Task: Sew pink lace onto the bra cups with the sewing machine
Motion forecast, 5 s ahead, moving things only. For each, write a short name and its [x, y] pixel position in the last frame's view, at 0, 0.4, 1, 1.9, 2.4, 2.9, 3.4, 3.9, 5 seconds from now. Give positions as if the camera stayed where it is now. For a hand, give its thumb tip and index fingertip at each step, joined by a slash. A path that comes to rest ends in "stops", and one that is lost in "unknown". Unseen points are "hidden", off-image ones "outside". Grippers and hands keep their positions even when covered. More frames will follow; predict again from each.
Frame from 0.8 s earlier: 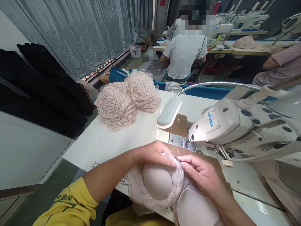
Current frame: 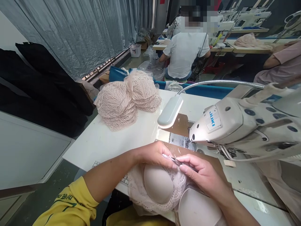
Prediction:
black thread snips: [182, 163] [179, 161] [184, 164] [181, 160] [179, 160] [185, 162] [189, 158] [181, 159] [183, 164]
pink lace padded bra cup: [158, 184] [158, 185] [157, 176] [159, 180] [159, 183] [162, 182] [160, 180] [158, 175] [159, 180]
left hand: [180, 170]/[167, 167] [180, 171]/[170, 169] [167, 157]/[163, 154] [177, 163]/[174, 162] [180, 168]/[162, 161] [170, 165]/[163, 160] [177, 165]/[173, 163] [177, 159]/[174, 158] [176, 166]/[174, 164]
right hand: [180, 164]/[172, 159] [177, 160]/[174, 161] [177, 163]/[178, 169] [178, 161]/[172, 157] [177, 160]/[173, 162] [175, 161]/[177, 167] [180, 155]/[180, 163] [183, 160]/[177, 157] [175, 162]/[172, 156]

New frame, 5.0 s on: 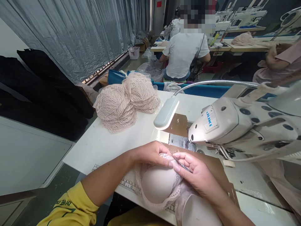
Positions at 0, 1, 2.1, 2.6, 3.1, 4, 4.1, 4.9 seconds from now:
black thread snips: [182, 165] [179, 163] [205, 168] hidden hidden [231, 188] outside outside
pink lace padded bra cup: [159, 183] [159, 183] [157, 183] [149, 186] [107, 103] [111, 99] stops
pink lace padded bra cup: [199, 211] [199, 211] [199, 211] hidden hidden [140, 87] stops
left hand: [175, 168]/[174, 166] [177, 168]/[164, 165] [173, 163]/[170, 162] [147, 169]/[152, 167] [88, 98]/[97, 93] [121, 121]/[121, 108] [129, 143]/[130, 130] outside
right hand: [175, 164]/[171, 157] [179, 164]/[174, 164] [193, 161]/[189, 159] unknown

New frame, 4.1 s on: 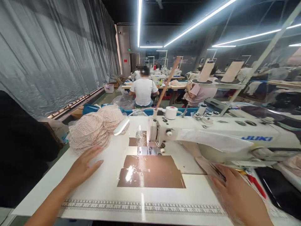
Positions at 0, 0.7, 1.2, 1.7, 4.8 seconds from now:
black thread snips: [218, 173] [200, 191] [193, 183] [197, 167] [250, 183]
pink lace and mesh cup piece: hidden [195, 195] [184, 198] [186, 202] [105, 207]
bunch of pink lace cup pieces: [212, 173] outside outside outside [191, 178]
left hand: [102, 160]/[103, 149] [186, 182]/[184, 184] [173, 183]/[174, 193] [170, 184]/[171, 200] [99, 172]/[103, 164]
right hand: [211, 172]/[211, 167] [193, 191]/[190, 195] [187, 183]/[184, 187] [189, 166]/[190, 165] [238, 184]/[231, 171]

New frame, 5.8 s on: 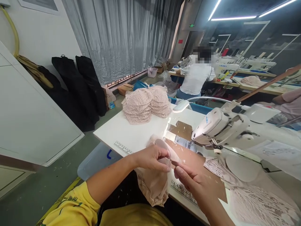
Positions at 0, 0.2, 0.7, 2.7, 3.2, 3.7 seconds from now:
black thread snips: [178, 166] [176, 164] [178, 165] [232, 190] stops
pink lace and mesh cup piece: [154, 175] [154, 176] [158, 179] [171, 167] [191, 180] [181, 179]
left hand: [172, 172]/[170, 166] [174, 173]/[171, 169] [175, 175]/[181, 164] [159, 179]/[166, 151] [167, 165]/[166, 172] [184, 178]/[188, 171]

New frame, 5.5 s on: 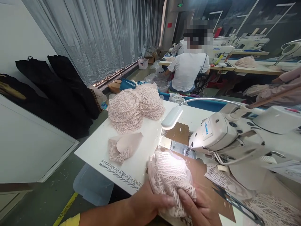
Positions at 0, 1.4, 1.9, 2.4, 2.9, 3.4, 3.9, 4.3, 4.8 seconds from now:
pink lace and mesh cup piece: [170, 179] [178, 207] [178, 210] [182, 209] [167, 173] [167, 154] [171, 163] [171, 159] [171, 154]
left hand: [173, 200]/[180, 182] [176, 198]/[170, 199] [179, 193]/[171, 199] [188, 205]/[180, 199] [167, 155]/[163, 159] [183, 166]/[182, 168] [184, 166]/[186, 163] [185, 160]/[187, 158] [185, 157]/[188, 154]
right hand: [177, 194]/[175, 190] [184, 192]/[184, 200] [187, 191]/[186, 193] [188, 190]/[190, 201] [208, 182]/[204, 183] [201, 171]/[190, 166] [202, 175]/[187, 162] [201, 170]/[188, 158] [200, 171]/[187, 158]

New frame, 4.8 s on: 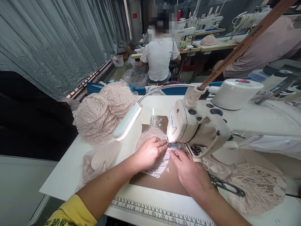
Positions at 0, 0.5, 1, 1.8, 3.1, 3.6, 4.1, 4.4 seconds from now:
pink lace and mesh cup piece: [153, 153] [151, 150] [109, 162] [80, 216] stops
pink lace and mesh cup piece: [100, 160] [100, 160] [100, 160] outside outside [155, 195] outside outside
left hand: [166, 152]/[170, 147] [159, 149]/[165, 142] [121, 152]/[124, 142] [122, 217]/[128, 200] unknown
right hand: [183, 161]/[170, 151] [179, 159]/[171, 152] [178, 162]/[171, 155] outside/[143, 183] outside [177, 216]/[178, 206] outside outside/[182, 211]

